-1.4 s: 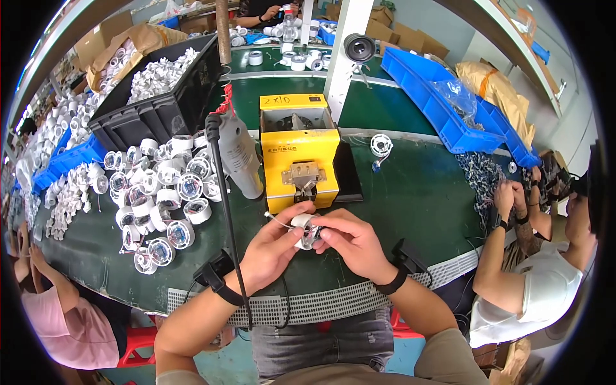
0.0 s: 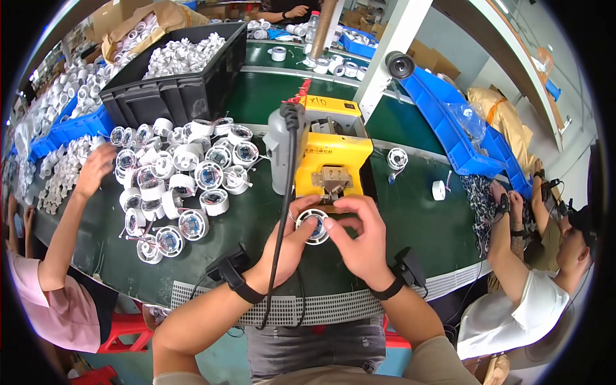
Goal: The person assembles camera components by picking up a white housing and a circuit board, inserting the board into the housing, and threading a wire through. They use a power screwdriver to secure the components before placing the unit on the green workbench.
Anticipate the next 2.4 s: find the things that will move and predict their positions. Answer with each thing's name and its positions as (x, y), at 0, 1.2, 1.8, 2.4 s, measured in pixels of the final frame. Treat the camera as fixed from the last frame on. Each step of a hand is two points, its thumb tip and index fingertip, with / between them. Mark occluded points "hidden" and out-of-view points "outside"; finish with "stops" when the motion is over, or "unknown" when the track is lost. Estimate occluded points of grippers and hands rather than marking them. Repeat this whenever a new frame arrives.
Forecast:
gray power screwdriver: (285, 149) (409, 144) (405, 143) (399, 138)
left hand: (314, 221)/(319, 201) (312, 228)/(316, 217) stops
right hand: (329, 221)/(336, 204) (391, 135)/(390, 117) (381, 136)/(377, 126) (373, 140)/(371, 131)

